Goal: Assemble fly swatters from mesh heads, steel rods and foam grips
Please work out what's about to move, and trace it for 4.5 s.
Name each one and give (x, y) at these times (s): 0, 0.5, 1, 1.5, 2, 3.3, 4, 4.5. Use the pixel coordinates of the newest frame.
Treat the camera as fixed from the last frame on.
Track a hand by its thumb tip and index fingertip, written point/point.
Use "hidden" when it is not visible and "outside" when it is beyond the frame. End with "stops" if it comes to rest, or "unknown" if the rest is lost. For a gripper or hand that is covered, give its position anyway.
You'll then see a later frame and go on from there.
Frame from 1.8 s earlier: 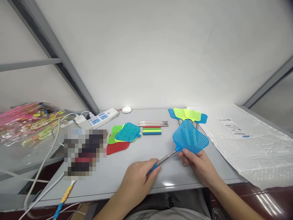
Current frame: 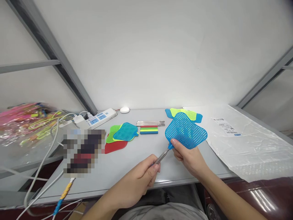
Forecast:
blue telescopic fly swatter: (172, 144) (159, 129) (132, 132) (123, 152) (125, 153) (124, 148) (113, 143) (120, 144)
left hand: (158, 164)/(157, 176) (157, 142)/(160, 151) (140, 141)/(149, 135) (109, 150)/(120, 144) (113, 149)/(120, 142) (124, 147)/(130, 145) (126, 146)/(133, 144) (144, 149)/(151, 150)
right hand: (172, 140)/(180, 146) (164, 138)/(159, 138) (156, 160)/(155, 165) (152, 168)/(152, 173) (152, 163)/(156, 176) (158, 161)/(163, 167) (162, 157)/(166, 164) (160, 157)/(164, 163)

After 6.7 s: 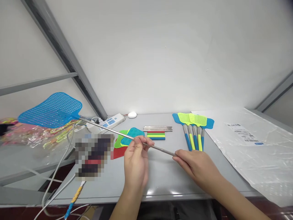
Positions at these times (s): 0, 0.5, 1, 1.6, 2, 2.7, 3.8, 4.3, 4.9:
blue telescopic fly swatter: (112, 131) (111, 128) (109, 120) (108, 127) (106, 132) (118, 127) (120, 140) (124, 149) (139, 152)
left hand: (138, 137)/(145, 143) (120, 126)/(128, 129) (140, 131)/(149, 135) (127, 130)/(134, 131) (149, 141)/(154, 142) (181, 146)/(186, 147) (177, 150)/(173, 164) (92, 136)/(104, 131) (115, 142)/(122, 130)
right hand: (176, 158)/(182, 164) (190, 160)/(192, 163) (188, 157)/(192, 160) (200, 159)/(202, 159) (201, 160)/(204, 162) (198, 160)/(203, 166) (198, 162)/(209, 169) (199, 166)/(205, 167) (194, 168)/(201, 171)

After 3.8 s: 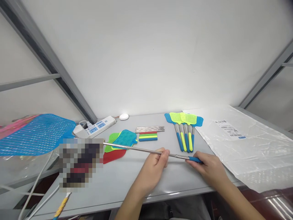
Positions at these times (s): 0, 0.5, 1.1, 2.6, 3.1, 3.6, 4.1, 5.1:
blue telescopic fly swatter: (109, 144) (113, 153) (131, 155) (160, 162) (160, 165) (170, 134) (186, 121) (183, 123)
left hand: (166, 149)/(163, 164) (77, 142)/(91, 136) (103, 146)/(110, 134) (119, 166)/(134, 156) (121, 161)/(131, 165) (135, 142)/(134, 134) (162, 156)/(166, 150) (162, 157)/(166, 155)
right hand: (188, 160)/(198, 166) (188, 163)/(194, 164) (184, 166)/(191, 169) (189, 166)/(184, 161) (187, 168)/(184, 165) (194, 158)/(188, 147) (196, 132)/(191, 128) (187, 135)/(186, 134)

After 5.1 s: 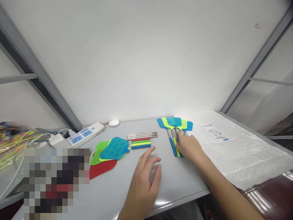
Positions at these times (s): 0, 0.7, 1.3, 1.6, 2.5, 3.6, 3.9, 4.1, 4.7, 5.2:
blue foam grip: (141, 147) (141, 147) (141, 147) (141, 147) (141, 147) (141, 147) (142, 159) (141, 166) (132, 175) (128, 175)
steel rod: hidden hidden hidden hidden hidden (140, 134) (140, 129) (142, 123) (155, 164) (154, 166)
left hand: (158, 166)/(162, 163) (158, 166)/(162, 163) (181, 162)/(182, 148) (181, 159)/(185, 146) (184, 163)/(187, 147) (140, 163)/(140, 158) (140, 164)/(143, 157) (142, 167)/(144, 165) (131, 177)/(135, 174) (127, 179)/(131, 168)
right hand: (180, 140)/(179, 139) (181, 143)/(179, 145) (185, 157)/(182, 147) (187, 156)/(182, 147) (188, 157)/(184, 148) (142, 134)/(143, 135) (144, 129)/(144, 129) (146, 126)/(148, 128) (159, 166)/(159, 164) (159, 167)/(158, 163)

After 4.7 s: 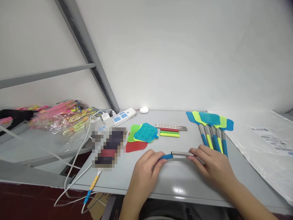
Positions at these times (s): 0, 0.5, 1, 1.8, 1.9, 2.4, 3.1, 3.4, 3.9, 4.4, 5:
blue foam grip: (163, 158) (159, 156) (161, 154) (169, 150) (166, 154) (167, 160) (164, 158) (165, 159) (157, 157) (139, 165) (157, 164)
steel rod: (185, 154) (184, 155) (186, 155) (184, 155) (182, 158) (182, 159) (182, 160) (182, 160) (169, 148) (135, 139) (153, 144)
blue mesh swatter head: (146, 133) (146, 133) (146, 133) (146, 133) (146, 133) (146, 133) (146, 133) (146, 133) (146, 133) (143, 135) (189, 118)
left hand: (163, 159)/(165, 157) (159, 159)/(163, 151) (163, 159)/(168, 152) (161, 131)/(172, 138) (153, 126)/(170, 133) (153, 131)/(175, 142) (171, 140)/(170, 149) (160, 132)/(173, 145) (163, 155)/(162, 162) (137, 145)/(141, 151) (153, 151)/(156, 157)
right hand: (191, 157)/(190, 155) (190, 158)/(189, 154) (191, 157)/(191, 155) (188, 158)/(183, 153) (187, 160)/(181, 156) (181, 165)/(177, 160) (187, 163)/(185, 163) (186, 162)/(183, 166) (176, 147)/(173, 136) (143, 147)/(143, 136) (202, 121)/(198, 128)

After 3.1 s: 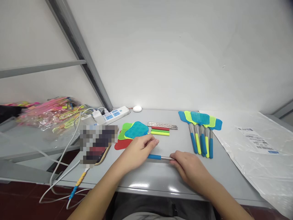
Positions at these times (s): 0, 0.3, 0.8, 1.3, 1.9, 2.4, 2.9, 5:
blue foam grip: (150, 156) (151, 157) (143, 156) (124, 163) (143, 162) (158, 161) (157, 163) hidden
steel rod: (168, 158) (168, 158) (156, 146) (123, 137) (141, 143) (170, 156) (170, 159) (173, 162)
blue mesh swatter head: (137, 130) (137, 130) (137, 130) (132, 134) (175, 118) (207, 148) (208, 152) (208, 158)
left hand: (157, 139)/(157, 148) (147, 131)/(159, 144) (149, 153)/(149, 160) (124, 144)/(129, 149) (139, 149)/(143, 155) (160, 165)/(163, 159) (159, 165)/(162, 161) (164, 166)/(168, 158)
right hand: (173, 161)/(171, 161) (172, 160)/(170, 163) (162, 145)/(160, 135) (133, 146)/(134, 134) (186, 120)/(183, 127) (199, 157)/(199, 170) (196, 161)/(204, 178) (187, 167)/(183, 166)

